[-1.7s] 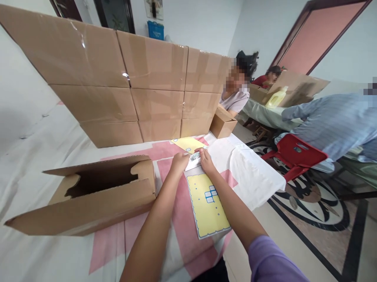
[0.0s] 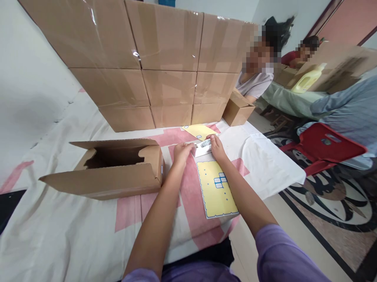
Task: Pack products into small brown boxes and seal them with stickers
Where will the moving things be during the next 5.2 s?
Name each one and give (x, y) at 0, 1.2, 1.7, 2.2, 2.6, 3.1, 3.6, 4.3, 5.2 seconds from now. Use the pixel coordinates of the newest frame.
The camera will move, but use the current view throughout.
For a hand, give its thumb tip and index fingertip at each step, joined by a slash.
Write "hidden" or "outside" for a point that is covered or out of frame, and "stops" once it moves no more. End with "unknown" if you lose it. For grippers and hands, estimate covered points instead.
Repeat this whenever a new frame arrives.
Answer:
strip of clear tape: hidden hidden hidden hidden hidden hidden hidden (192, 143) (151, 198)
right hand: (212, 135)/(206, 138) (212, 136)/(206, 138) (211, 135)/(206, 139) (211, 135)/(206, 139) (210, 135)/(206, 139) (210, 135)/(206, 139) (210, 135)/(206, 140) (216, 132)/(211, 132) (155, 200)/(159, 219)

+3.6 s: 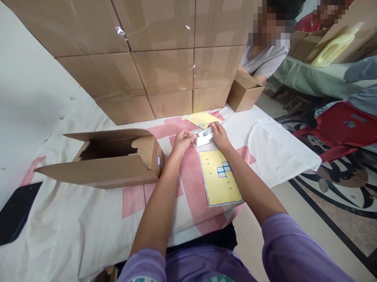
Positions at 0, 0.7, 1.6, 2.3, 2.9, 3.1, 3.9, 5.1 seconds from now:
small brown cardboard box: (109, 160) (109, 160) (109, 160) (108, 170) (124, 164) (125, 163) (124, 165) (118, 161)
strip of clear tape: hidden (191, 131) (105, 207) (76, 168) (114, 148) (114, 148) (117, 149) (115, 155)
left hand: (197, 135)/(190, 135) (185, 122)/(189, 128) (90, 188)/(88, 172) (106, 165)/(105, 145) (121, 174)/(104, 144) (122, 174)/(114, 151) (114, 176)/(122, 161) (115, 182)/(118, 176)
right hand: (212, 122)/(209, 128) (217, 119)/(213, 119) (125, 197)/(127, 218) (87, 162)/(96, 168) (117, 142)/(124, 147) (119, 142)/(124, 146) (119, 146)/(128, 145) (179, 116)/(183, 122)

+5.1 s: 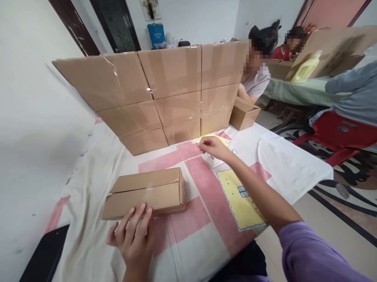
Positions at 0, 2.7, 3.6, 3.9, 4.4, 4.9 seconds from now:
blue-edged white sticker: hidden (209, 171) (207, 182) (203, 184) (198, 187) (193, 191)
right hand: (197, 145)/(201, 150) (206, 165)/(204, 171) (214, 175)/(205, 174) (207, 193)/(207, 197) (203, 193)/(198, 195) (198, 194)/(192, 194)

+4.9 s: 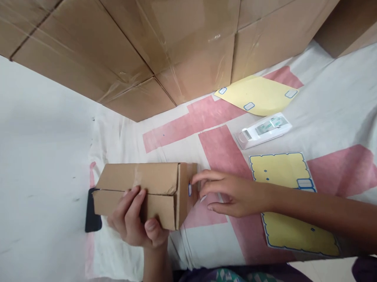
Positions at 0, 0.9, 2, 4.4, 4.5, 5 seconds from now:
blue-edged white sticker: (203, 198) (202, 196) (201, 191) (192, 188) (192, 188) (189, 185)
blue-edged white sticker: (190, 190) (189, 189) (190, 188) (270, 101) stops
right hand: (211, 206)/(201, 205) (205, 215)/(199, 203) (203, 198)/(199, 199) (188, 189)/(199, 191) (186, 191)/(198, 192) (190, 183)/(207, 174)

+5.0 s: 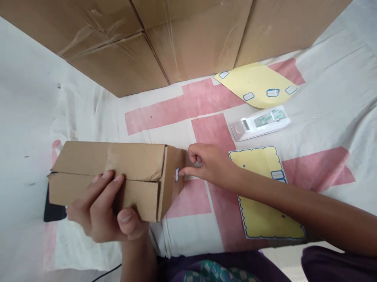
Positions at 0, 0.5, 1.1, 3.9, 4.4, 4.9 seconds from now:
small brown cardboard box: (115, 180) (115, 181) (103, 200) hidden hidden hidden
left hand: (121, 210)/(120, 176) (123, 209)/(121, 178) (128, 218)/(121, 197) outside outside unknown
right hand: (178, 172)/(197, 164) (175, 174)/(177, 155) (168, 235)/(153, 176) unknown

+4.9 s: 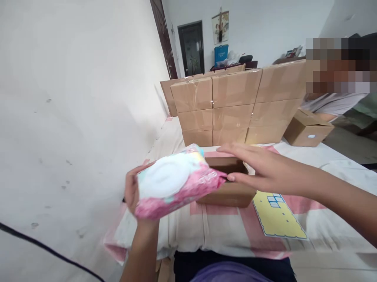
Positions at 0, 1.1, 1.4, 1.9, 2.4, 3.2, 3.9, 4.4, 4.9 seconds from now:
small brown cardboard box: (229, 184) (225, 189) (223, 186) (223, 184) (223, 177) (223, 178) (224, 178) (217, 172) (211, 169)
pink and white wet wipes pack: (176, 182) (209, 162) (211, 171) (210, 178) hidden hidden hidden hidden (216, 169)
left hand: (140, 175)/(147, 167) (204, 191)/(209, 187) (201, 192)/(204, 188) (203, 195)/(206, 194) (208, 193)/(209, 195) (206, 174)/(202, 168) (220, 183)/(215, 170) (217, 177)/(211, 164) (270, 175)/(269, 167)
right hand: (229, 179)/(213, 156) (209, 166)/(211, 149) (222, 178)/(220, 167) (224, 187)/(220, 173) unknown

